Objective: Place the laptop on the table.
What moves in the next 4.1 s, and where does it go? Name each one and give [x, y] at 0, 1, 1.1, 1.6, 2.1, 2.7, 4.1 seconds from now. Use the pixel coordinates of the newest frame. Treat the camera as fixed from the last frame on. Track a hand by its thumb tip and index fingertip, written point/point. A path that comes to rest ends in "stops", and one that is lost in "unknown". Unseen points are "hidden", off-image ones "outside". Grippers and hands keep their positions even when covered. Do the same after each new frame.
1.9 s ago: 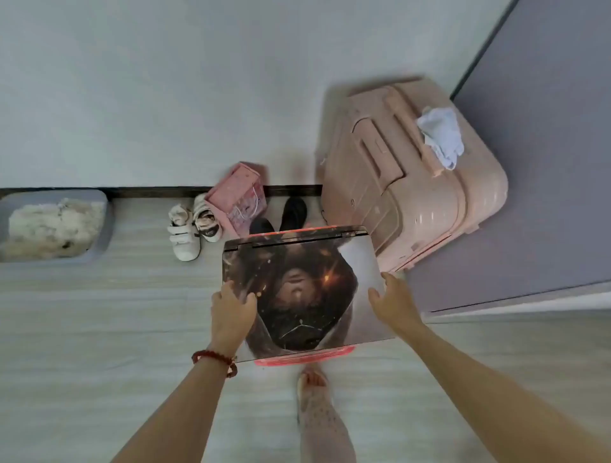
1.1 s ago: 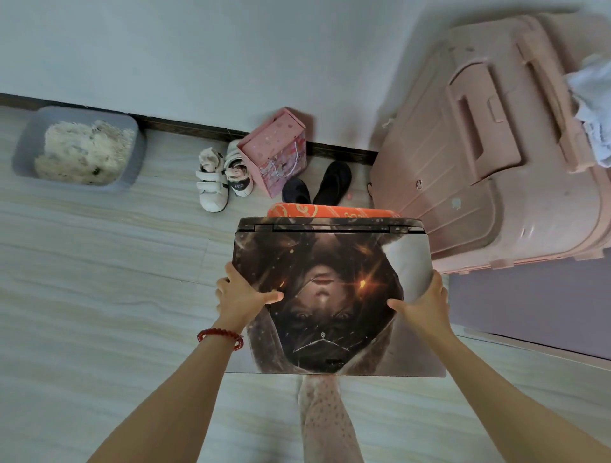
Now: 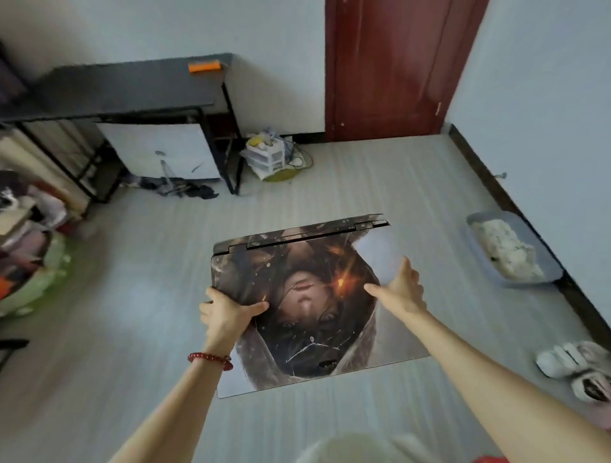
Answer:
laptop with printed face artwork on lid: [310, 302] [88, 152] [76, 139] [87, 88] [108, 74] [126, 78] [123, 73]
left hand: [271, 301]/[224, 295] [49, 153]/[9, 168] [38, 139]/outside [58, 85]/[36, 89] [86, 69]/[71, 76] [111, 73]/[103, 79] [107, 72]/[98, 71]
right hand: [364, 284]/[404, 258] [119, 119]/[140, 111] [105, 108]/[125, 101] [116, 68]/[131, 67] [134, 60]/[146, 62] [151, 68]/[160, 70] [142, 69]/[152, 66]

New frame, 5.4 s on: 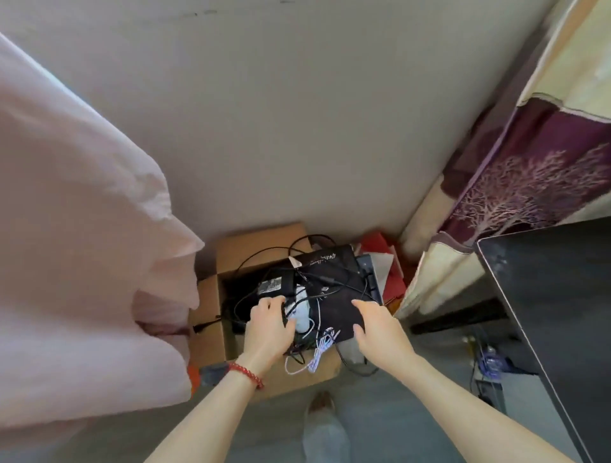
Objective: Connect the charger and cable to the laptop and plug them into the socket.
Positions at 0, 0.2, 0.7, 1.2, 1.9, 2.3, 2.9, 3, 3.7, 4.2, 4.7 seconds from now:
black charger brick with cables: [275, 285] [275, 285] [275, 297] [262, 286] [318, 207] [478, 61] outside outside hidden hidden hidden
left hand: [292, 314]/[281, 294] [312, 301]/[308, 266] [319, 289]/[307, 279] [266, 242]/[274, 268] outside/[367, 60] unknown
right hand: [354, 320]/[354, 294] [342, 304]/[345, 273] [355, 294]/[361, 267] [323, 273]/[340, 245] [367, 194]/[413, 89] outside unknown

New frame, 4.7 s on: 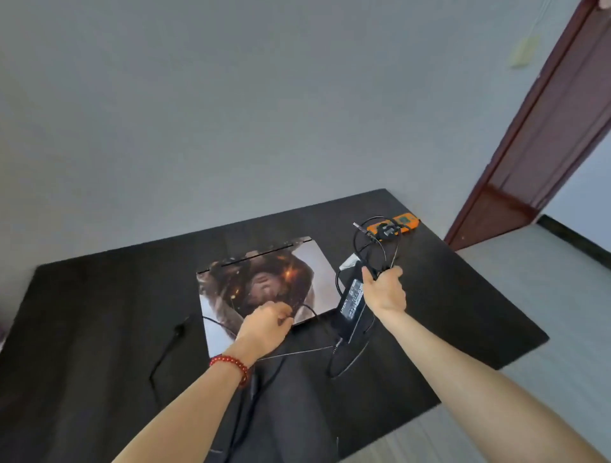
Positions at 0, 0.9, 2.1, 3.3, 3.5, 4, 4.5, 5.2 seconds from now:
black charger brick with cables: [353, 301] [397, 335] [398, 331] [387, 322] stops
left hand: [290, 319]/[292, 313] [312, 359]/[300, 343] [303, 354]/[300, 351] [287, 372]/[295, 377] [263, 386]/[271, 392] [218, 417]/[219, 413] [176, 446]/[176, 432] [205, 436]/[204, 440]
right hand: [366, 267]/[388, 275] [381, 312]/[385, 303] [367, 301]/[361, 290] [322, 310]/[317, 317] [314, 335]/[311, 342] [295, 368]/[277, 358] [295, 320]/[294, 326] [293, 328]/[286, 321]

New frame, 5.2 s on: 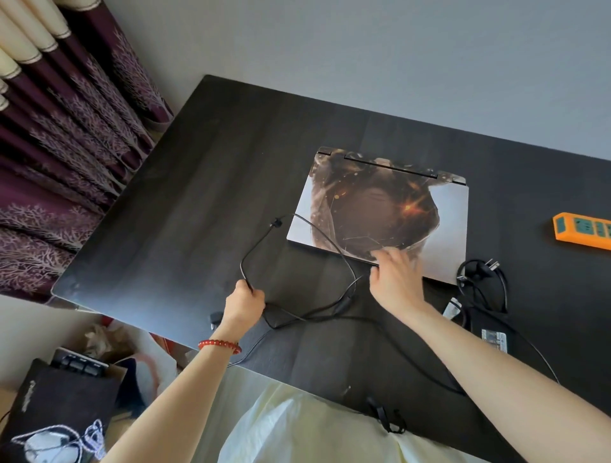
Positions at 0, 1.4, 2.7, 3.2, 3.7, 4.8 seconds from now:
black charger brick with cables: [492, 341] [494, 350] [495, 359] [506, 353] [520, 356] [531, 225]
left hand: [254, 293]/[252, 294] [270, 233]/[282, 238] [270, 213]/[282, 211] [274, 155]/[289, 150] [285, 124]/[303, 118] [427, 89]/[437, 81]
right hand: [376, 266]/[374, 253] [383, 325]/[376, 326] [418, 273]/[405, 280] [436, 237]/[437, 264] [413, 240]/[419, 259] [463, 126]/[465, 150]

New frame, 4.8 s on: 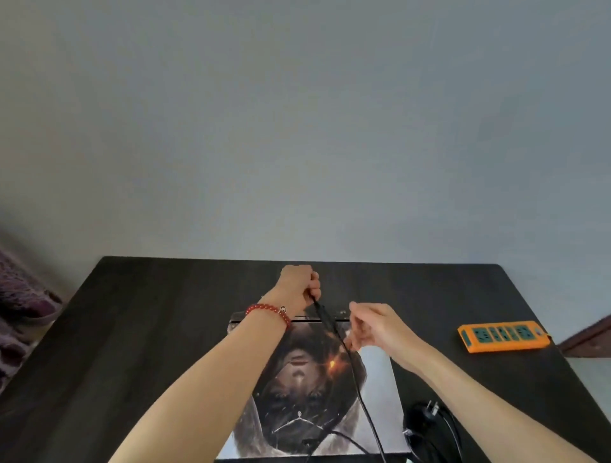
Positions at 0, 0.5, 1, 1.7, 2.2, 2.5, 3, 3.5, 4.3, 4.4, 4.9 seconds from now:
black charger brick with cables: [430, 439] [430, 455] [436, 442] [436, 457] [439, 461] [441, 462] outside outside stops
left hand: [310, 270]/[315, 269] [317, 332]/[325, 336] [317, 312]/[318, 316] [316, 316]/[319, 316] [316, 313]/[317, 317] [315, 312]/[317, 317] [314, 310]/[312, 316] [315, 318]/[312, 313] [388, 461]/[382, 432] [391, 461]/[384, 431] [455, 449]/[444, 431]
right hand: [347, 305]/[355, 332] [362, 262]/[343, 266] [340, 291]/[336, 293] [329, 303]/[326, 302] [327, 304]/[322, 302] [327, 304]/[322, 303] [333, 306]/[323, 306] [384, 315]/[377, 300] [437, 433]/[453, 418] [420, 412]/[441, 402] [517, 397]/[513, 396]

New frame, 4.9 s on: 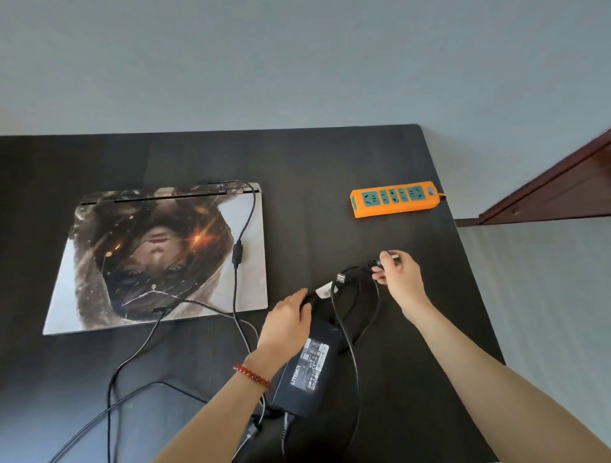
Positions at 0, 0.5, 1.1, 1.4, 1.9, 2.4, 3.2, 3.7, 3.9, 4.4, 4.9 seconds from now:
black charger brick with cables: [307, 367] [302, 359] [305, 354] [305, 346] [311, 321] [306, 326] [307, 326] [306, 333] [304, 332] [305, 347] [303, 348]
left hand: [307, 302]/[306, 288] [321, 253]/[330, 253] [316, 212]/[323, 212] [337, 164]/[347, 164] [356, 137]/[359, 133] [353, 192]/[340, 177] [328, 202]/[327, 195] [323, 204]/[324, 197] [321, 203]/[321, 197] [302, 209]/[303, 204] [207, 348]/[207, 338]
right hand: [382, 252]/[382, 252] [392, 248]/[388, 237] [368, 272]/[366, 257] [380, 209]/[398, 192] [401, 170]/[394, 175] [393, 173]/[392, 184] [375, 176]/[375, 178] [372, 197]/[371, 192] [366, 196]/[366, 190] [372, 192]/[373, 189] [324, 414]/[283, 374]

